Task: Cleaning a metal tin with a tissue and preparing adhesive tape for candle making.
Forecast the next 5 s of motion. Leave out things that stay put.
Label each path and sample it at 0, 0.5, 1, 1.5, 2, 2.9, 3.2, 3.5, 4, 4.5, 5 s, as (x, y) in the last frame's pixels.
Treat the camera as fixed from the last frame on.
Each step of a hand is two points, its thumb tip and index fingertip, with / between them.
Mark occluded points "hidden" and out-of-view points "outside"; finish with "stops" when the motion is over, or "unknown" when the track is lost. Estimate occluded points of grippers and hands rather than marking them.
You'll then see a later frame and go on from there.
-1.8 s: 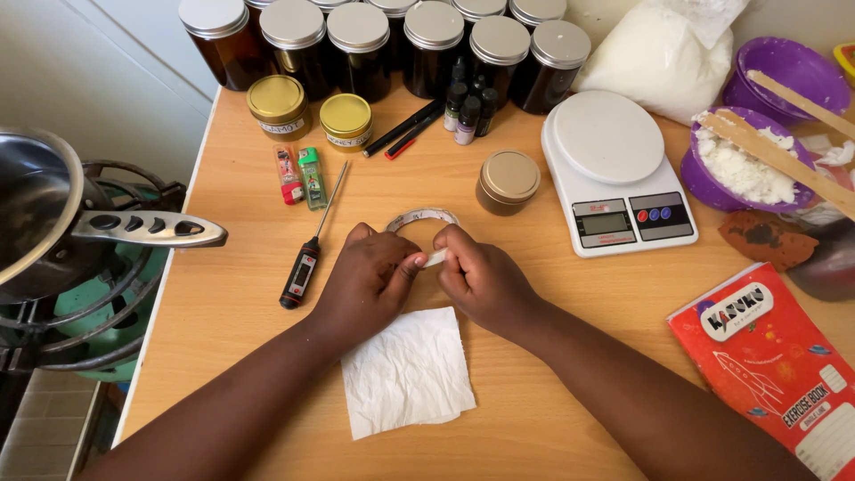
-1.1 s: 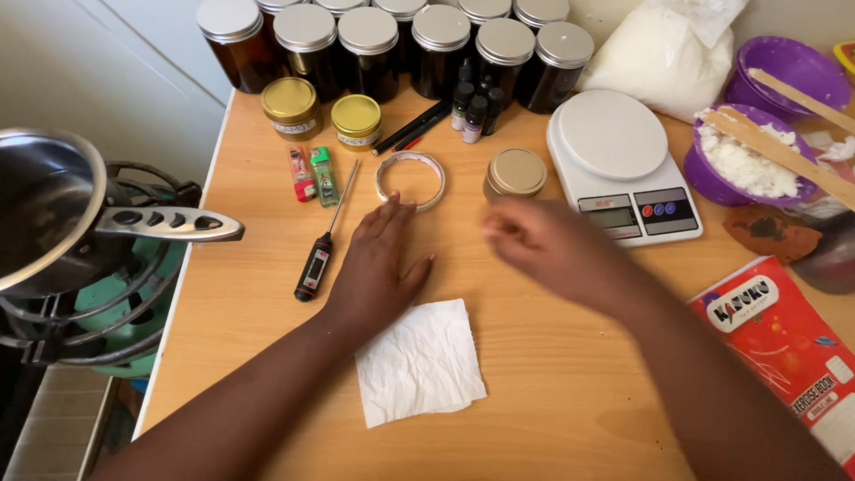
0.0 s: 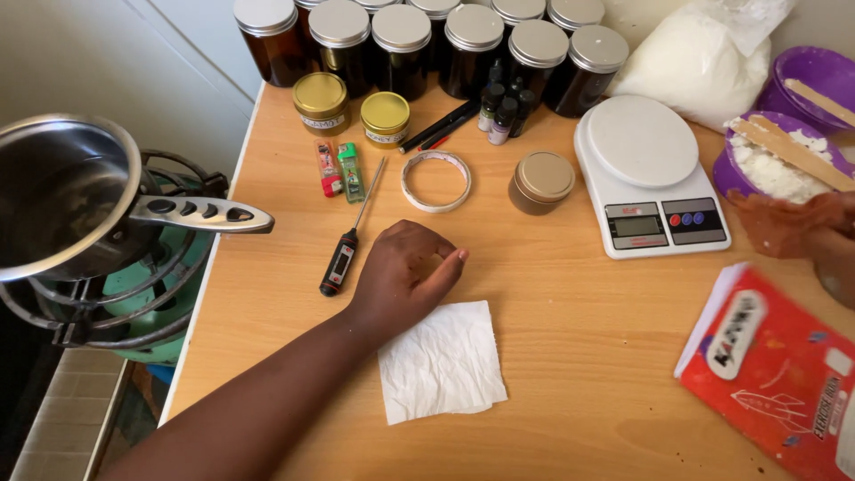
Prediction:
rust-brown cloth: (778, 223) (619, 221) (487, 224) (468, 246) (483, 250) (521, 224) (488, 262) (484, 282) (515, 259) (496, 262) (515, 257)
left hand: (464, 254)/(457, 262) (480, 283)/(490, 233) (426, 208)/(463, 234) (450, 244)/(473, 206) (468, 270)/(472, 243) (457, 240)/(462, 234) (467, 260)/(461, 245) (471, 260)/(465, 244) (465, 244)/(448, 227) (461, 241)/(446, 221) (398, 205)/(446, 237)
right hand: (783, 231)/(800, 232) (637, 223)/(652, 194) (519, 235)/(518, 228) (500, 255)/(513, 240) (486, 283)/(510, 197) (516, 242)/(530, 205) (472, 283)/(475, 234) (490, 310)/(459, 270) (492, 264)/(489, 231) (486, 269)/(465, 248) (508, 259)/(483, 231)

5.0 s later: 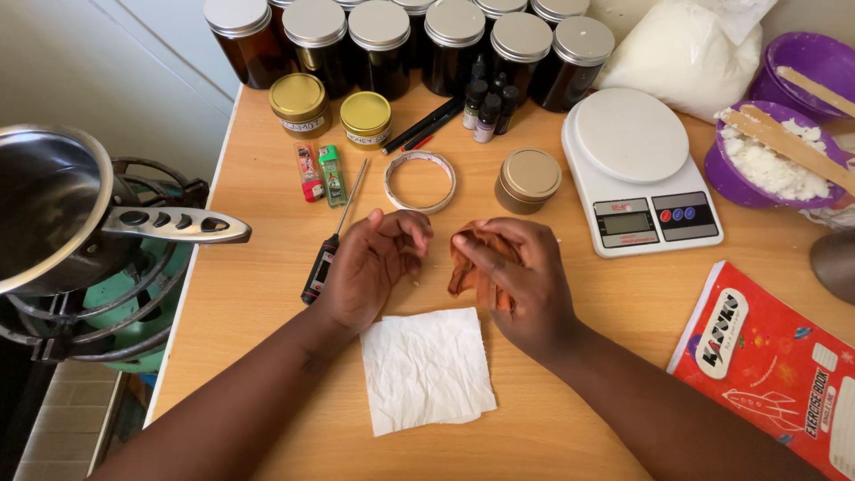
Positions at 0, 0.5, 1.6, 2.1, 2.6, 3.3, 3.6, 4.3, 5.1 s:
rust-brown cloth: (481, 271) (470, 280) (490, 244) (470, 259) (477, 258) (480, 261) (473, 263) (477, 261) (513, 224)
left hand: (372, 213)/(422, 244) (383, 230)/(444, 249) (345, 210)/(413, 176) (348, 216)/(422, 182) (349, 215)/(418, 184) (350, 215)/(394, 174) (343, 212)/(400, 177) (342, 218)/(394, 174) (472, 406)/(481, 399)
right hand: (485, 267)/(458, 239) (468, 272)/(448, 245) (505, 248)/(491, 198) (488, 261)/(453, 221) (490, 260)/(461, 218) (491, 265)/(457, 225) (486, 273)/(451, 233) (491, 275)/(461, 232) (531, 235)/(502, 189)

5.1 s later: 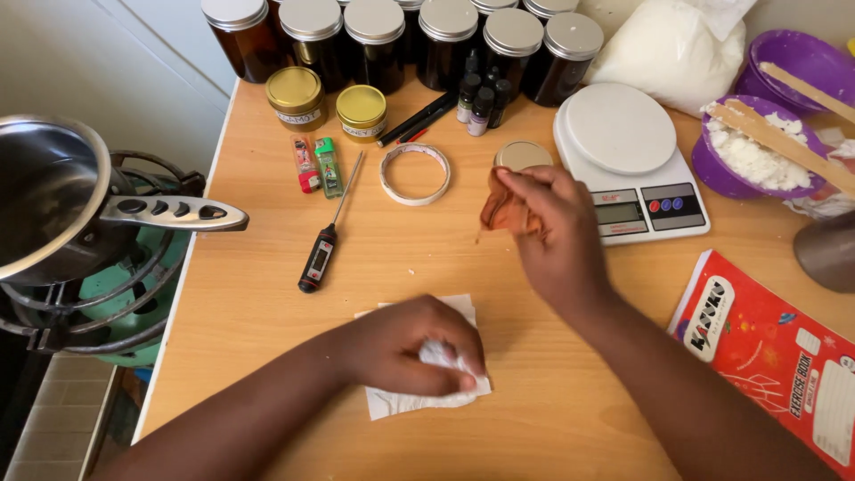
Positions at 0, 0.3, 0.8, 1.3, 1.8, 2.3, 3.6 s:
rust-brown cloth: (510, 206) (545, 213) (437, 240) (449, 302) (627, 302) (723, 275) (772, 244)
white paper tissue: (427, 358) (397, 418) (394, 418) (394, 420) (394, 422) (389, 422) (404, 381)
red exercise book: (761, 353) (761, 353) (761, 353) (761, 353) (737, 366) (757, 360) (752, 355)
left hand: (470, 383)/(479, 377) (446, 409)/(456, 434) (447, 416)/(452, 437) (441, 415)/(455, 436) (442, 417)/(453, 436) (440, 415)/(452, 435) (457, 312)/(459, 235)
right hand: (529, 221)/(500, 175) (575, 228)/(549, 222) (473, 255)/(429, 255) (487, 295)/(431, 318) (658, 294)/(593, 317) (731, 263)/(696, 275) (603, 276)/(608, 247)

